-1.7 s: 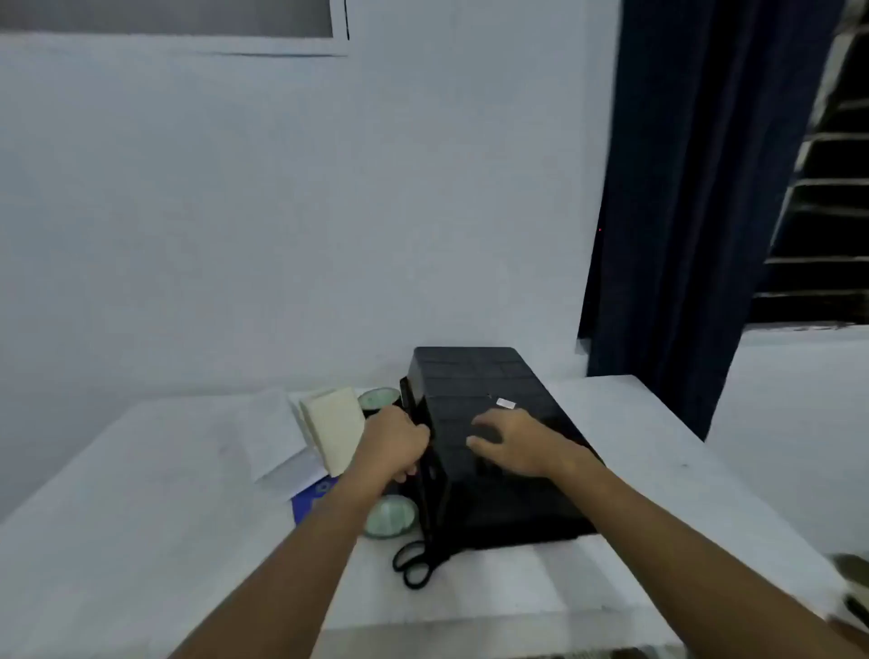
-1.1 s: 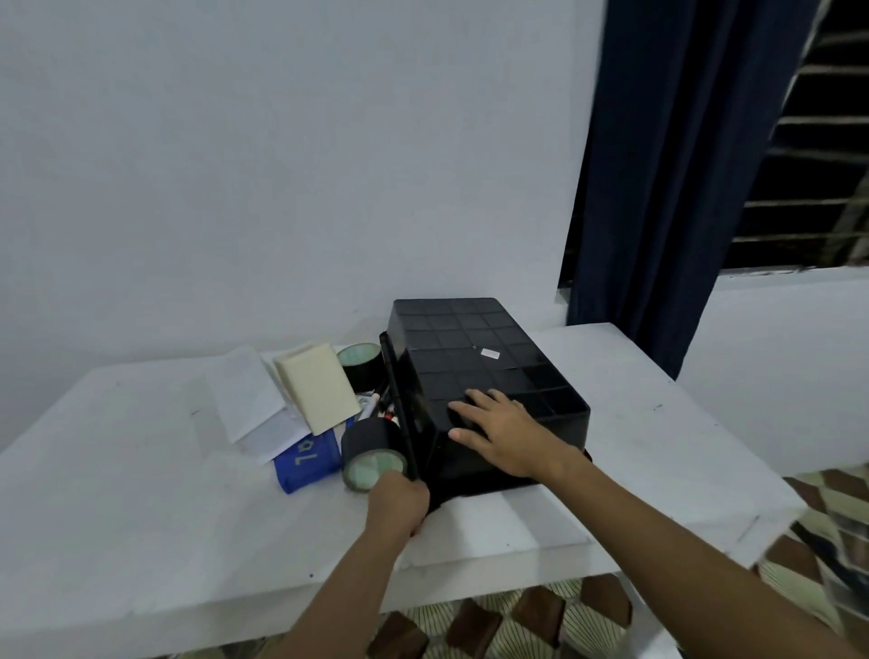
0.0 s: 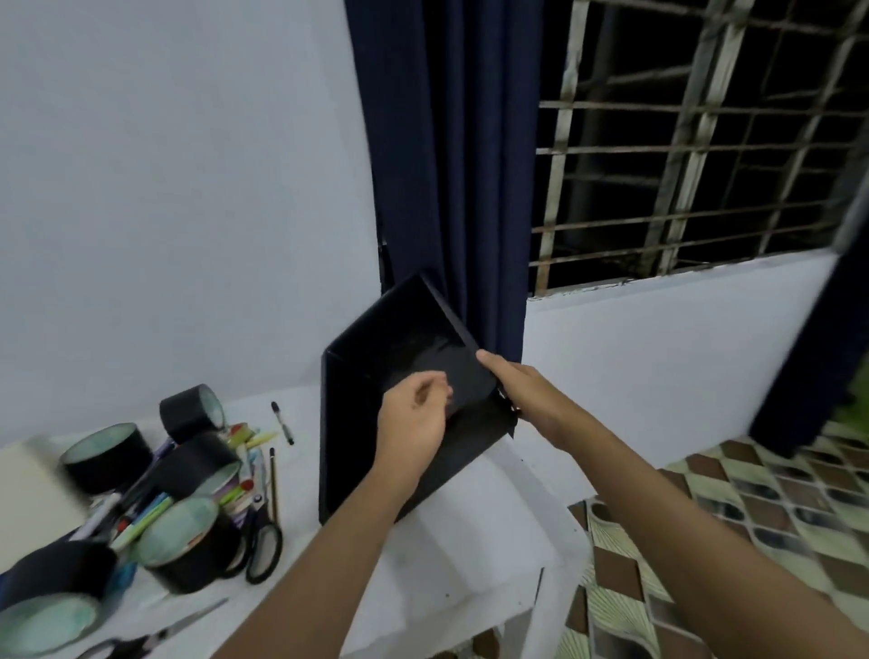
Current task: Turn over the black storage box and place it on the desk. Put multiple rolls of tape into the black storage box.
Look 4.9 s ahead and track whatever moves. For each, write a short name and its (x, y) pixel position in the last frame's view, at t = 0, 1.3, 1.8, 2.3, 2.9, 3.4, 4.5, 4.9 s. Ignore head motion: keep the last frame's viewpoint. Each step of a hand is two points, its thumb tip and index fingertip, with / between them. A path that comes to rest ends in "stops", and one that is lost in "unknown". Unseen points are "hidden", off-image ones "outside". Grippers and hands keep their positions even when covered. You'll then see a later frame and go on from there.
black storage box: (407, 401) (430, 405) (443, 402) stops
black tape roll: (106, 458) (106, 458) (106, 458) (116, 451) (181, 337) (385, 322) (399, 341) (391, 339)
black tape roll: (200, 466) (200, 466) (200, 466) (187, 467) (300, 315) (426, 315) (437, 324) (433, 320)
left hand: (441, 381)/(450, 375) (374, 438)/(356, 428) (173, 418)/(174, 402) (110, 459)/(107, 451) (158, 339)/(161, 339) (371, 333)/(374, 333) (397, 364)/(392, 360) (256, 357)/(252, 347)
right hand: (480, 355)/(465, 376) (514, 392)/(512, 388) (273, 403)/(272, 396) (180, 458)/(170, 456) (313, 320)/(310, 316) (428, 340)/(427, 334) (442, 364)/(436, 344) (293, 357)/(286, 352)

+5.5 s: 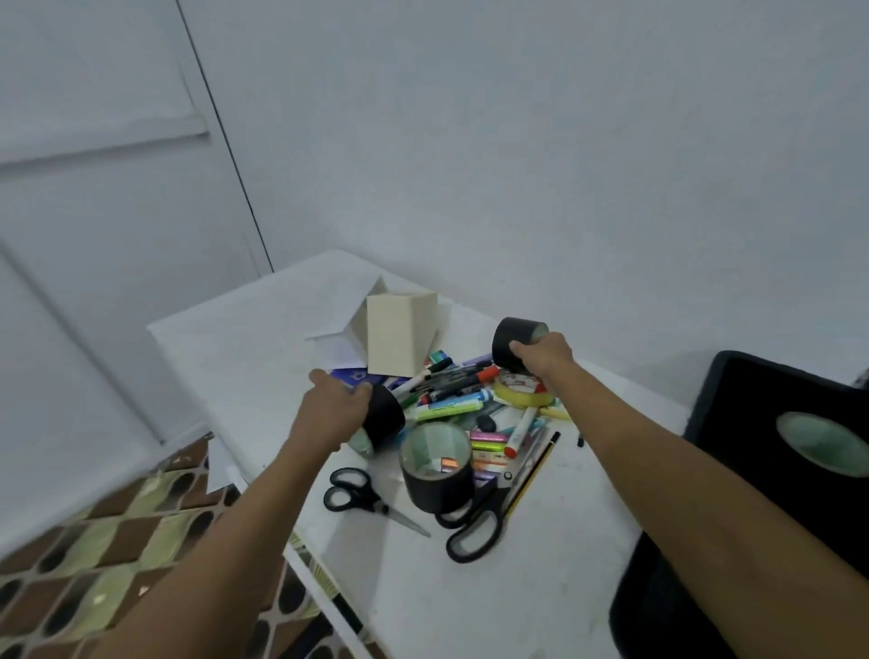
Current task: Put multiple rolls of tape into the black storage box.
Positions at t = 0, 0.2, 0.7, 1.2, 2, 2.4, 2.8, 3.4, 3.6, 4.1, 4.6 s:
black tape roll: (377, 419) (377, 413) (536, 300) outside (863, 525) (868, 528) outside stops
black tape roll: (519, 344) (517, 346) (624, 304) outside outside outside outside stops
black tape roll: (437, 466) (437, 466) (437, 466) (437, 466) (437, 466) (437, 466) (437, 466) (442, 479) (447, 469) (477, 387) (823, 474)
yellow tape roll: (523, 390) (523, 390) (523, 390) (523, 390) (523, 390) (523, 390) (523, 390) (508, 391) (503, 390) (533, 351) outside
left hand: (365, 383)/(331, 389) (365, 389)/(334, 380) (524, 308)/(527, 284) (839, 473)/outside (796, 537)/(795, 512) (801, 538)/(779, 516) (697, 466)/(685, 442) (469, 454)/(443, 442) (461, 490)/(446, 464) (476, 393)/(465, 383) (787, 471)/(782, 453)
right hand: (514, 342)/(537, 341) (519, 338)/(531, 338) (648, 311)/(643, 301) outside outside outside (799, 501)/(792, 483) (521, 403)/(513, 394) (529, 413)/(510, 402) (557, 376)/(547, 362) outside

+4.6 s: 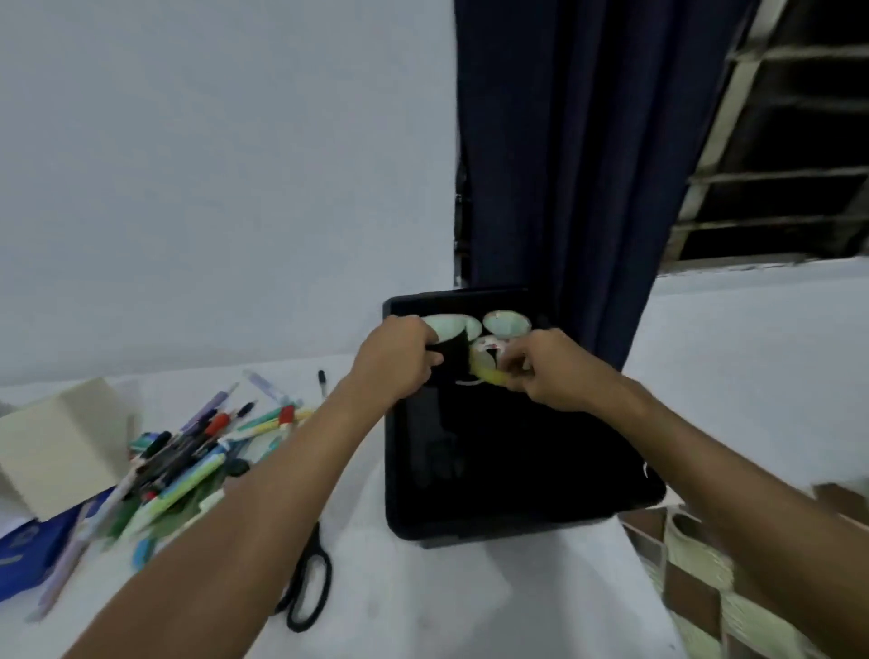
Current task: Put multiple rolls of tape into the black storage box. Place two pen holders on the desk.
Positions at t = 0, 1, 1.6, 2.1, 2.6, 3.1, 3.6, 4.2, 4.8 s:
black tape roll: (445, 345) (553, 400) (546, 405) (545, 406) (554, 402) stops
yellow tape roll: (493, 361) (558, 476) (555, 478) (552, 474) hidden hidden hidden hidden (536, 460)
cream pen holder: (64, 446) (64, 446) (64, 446) (64, 446) (64, 446) outside outside (242, 293) (330, 321)
left hand: (435, 355)/(431, 346) (523, 415)/(521, 418) (515, 421)/(522, 420) (518, 436)/(530, 394) (306, 333)/(318, 321) outside (13, 363)/outside (242, 290)/(254, 297) (335, 378)/(340, 373)
right hand: (508, 381)/(496, 374) (584, 483)/(594, 485) (574, 486)/(585, 480) (559, 464)/(560, 468) (346, 359)/(336, 356) (44, 407)/(69, 390) (77, 359)/(74, 358) (300, 296)/(300, 275) (366, 324)/(353, 310)

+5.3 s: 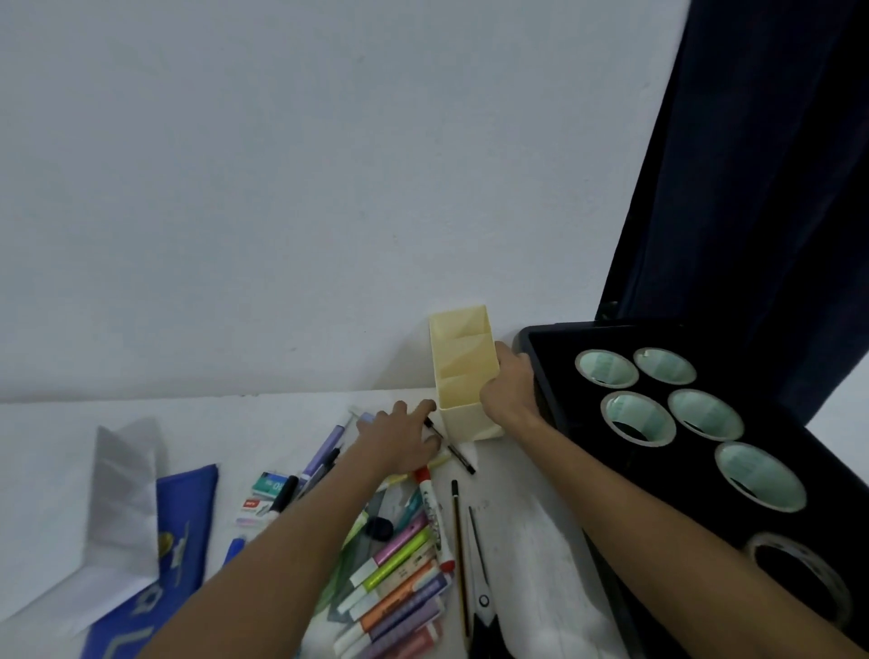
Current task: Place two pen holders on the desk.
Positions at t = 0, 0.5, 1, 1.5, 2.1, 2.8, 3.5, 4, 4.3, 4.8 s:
translucent white pen holder: (92, 530) (92, 530) (92, 530) (92, 530) (85, 516) (331, 325) (359, 341) (349, 342) (354, 361) (354, 361)
left hand: (437, 436)/(426, 411) (429, 448)/(411, 438) (455, 420)/(439, 394) (213, 366)/(189, 346) (103, 480)/(33, 505) (313, 373)/(325, 328) (346, 383)/(357, 350) (334, 382)/(340, 376) (337, 388)/(334, 371) (339, 454)/(339, 437)
right hand: (501, 383)/(486, 357) (502, 384)/(491, 361) (491, 382)/(481, 355) (276, 401)/(269, 393) (157, 489)/(179, 463) (359, 343)/(362, 295) (392, 363)/(397, 321) (382, 364)/(391, 321) (379, 363)/(397, 325) (409, 460)/(411, 442)

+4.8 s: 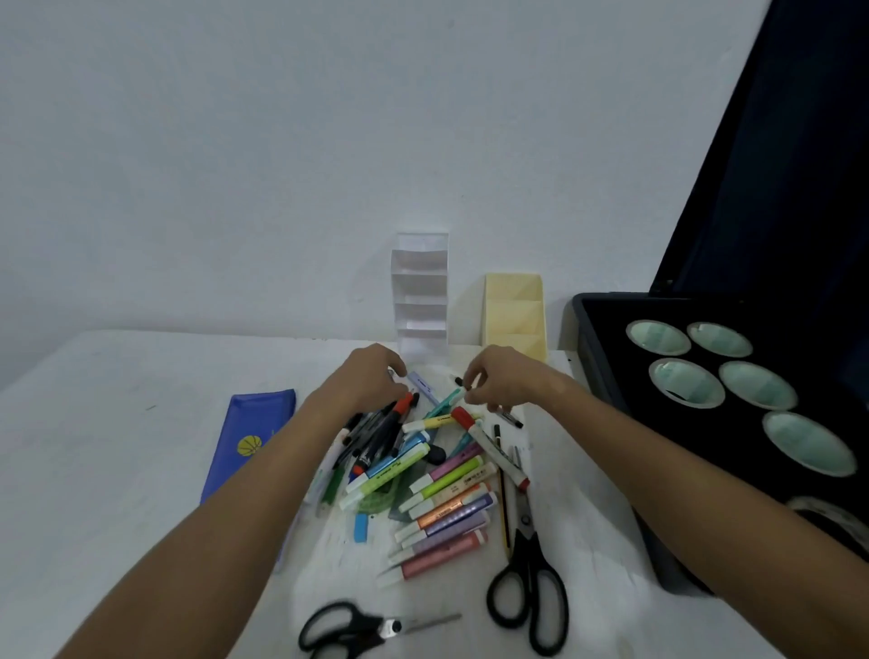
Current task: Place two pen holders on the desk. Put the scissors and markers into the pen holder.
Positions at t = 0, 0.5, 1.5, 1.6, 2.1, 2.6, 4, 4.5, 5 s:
small black-handled scissors: (364, 629) (364, 629) (358, 596) (365, 564) (479, 245) (505, 268) (535, 289) stops
large black-handled scissors: (525, 564) (525, 564) (497, 537) (492, 498) (566, 200) (545, 236) (502, 282) stops
white marker with red cap: (490, 447) (490, 447) (490, 447) (490, 447) (490, 447) (490, 447) (498, 433) (493, 431) (485, 421)
white marker with black cap: (326, 469) (326, 469) (326, 469) (326, 469) (326, 469) hidden hidden (333, 450) (332, 451)
left hand: (404, 385)/(403, 373) (432, 430)/(430, 421) (347, 614)/(337, 612) (362, 570)/(351, 579) (480, 233)/(474, 225) (507, 265)/(500, 254) (416, 409)/(419, 403) (355, 420)/(345, 411) (328, 480)/(325, 456)
right hand: (465, 396)/(467, 383) (510, 442)/(514, 440) (528, 621)/(463, 521) (518, 591)/(466, 482) (561, 208)/(587, 152) (532, 226)/(569, 198) (506, 445)/(502, 420) (517, 454)/(509, 428) (512, 441)/(511, 431)

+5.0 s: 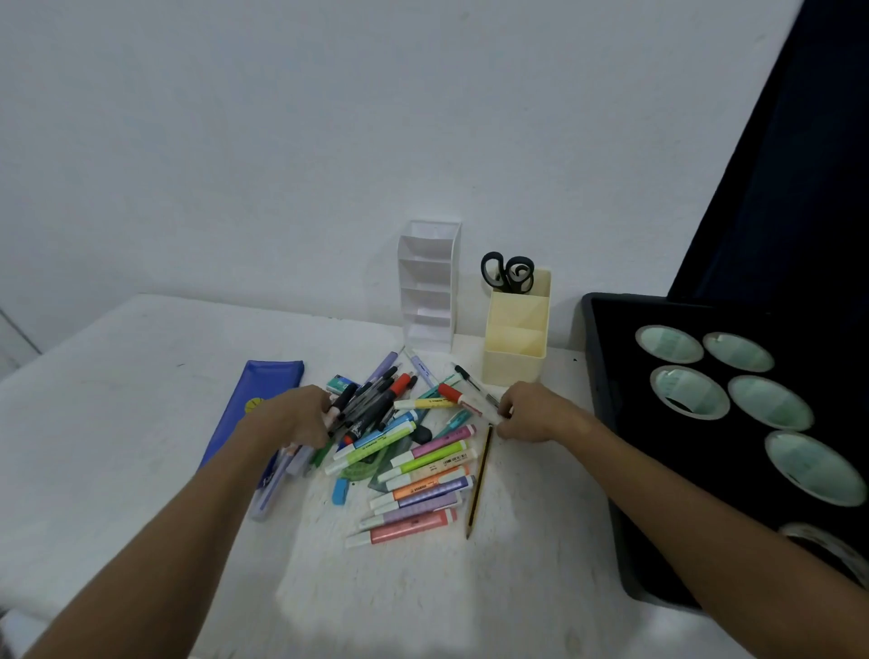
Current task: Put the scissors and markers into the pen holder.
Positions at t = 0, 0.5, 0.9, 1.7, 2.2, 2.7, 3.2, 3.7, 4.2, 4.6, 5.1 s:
white marker with red cap: (472, 406) (541, 287) (534, 300) (504, 309) (503, 313) (503, 313) (503, 313) (503, 313) (503, 313) (503, 313) hidden
white marker with black cap: (326, 419) (451, 275) (501, 308) (487, 309) (492, 312) (492, 312) (492, 312) (492, 312) (492, 312) (492, 312) hidden
pale marker with blue cap: (272, 482) (272, 482) (272, 482) (272, 482) (272, 482) (272, 472) (283, 461) (288, 443) (336, 337) (519, 243) (525, 288)
black marker with red cap: (379, 406) (379, 406) (379, 406) (379, 406) (379, 406) (379, 406) (379, 406) (357, 429) (395, 341) (548, 256) (536, 304)
left hand: (318, 444)/(320, 423) (443, 289)/(446, 279) (500, 300)/(495, 289) (480, 315)/(484, 289) (335, 344)/(340, 325) (284, 477)/(268, 479) (280, 487)/(273, 473) (287, 461)/(280, 455) (340, 327)/(337, 332) (507, 230)/(509, 227) (511, 295)/(512, 300)
right hand: (496, 429)/(499, 420) (541, 282)/(549, 279) (533, 298)/(539, 306) (500, 303)/(513, 288) (403, 351)/(394, 340) (411, 406)/(396, 404) (447, 407)/(435, 400) (370, 423)/(355, 418) (390, 333)/(381, 327) (551, 242)/(551, 223) (544, 309)/(536, 304)

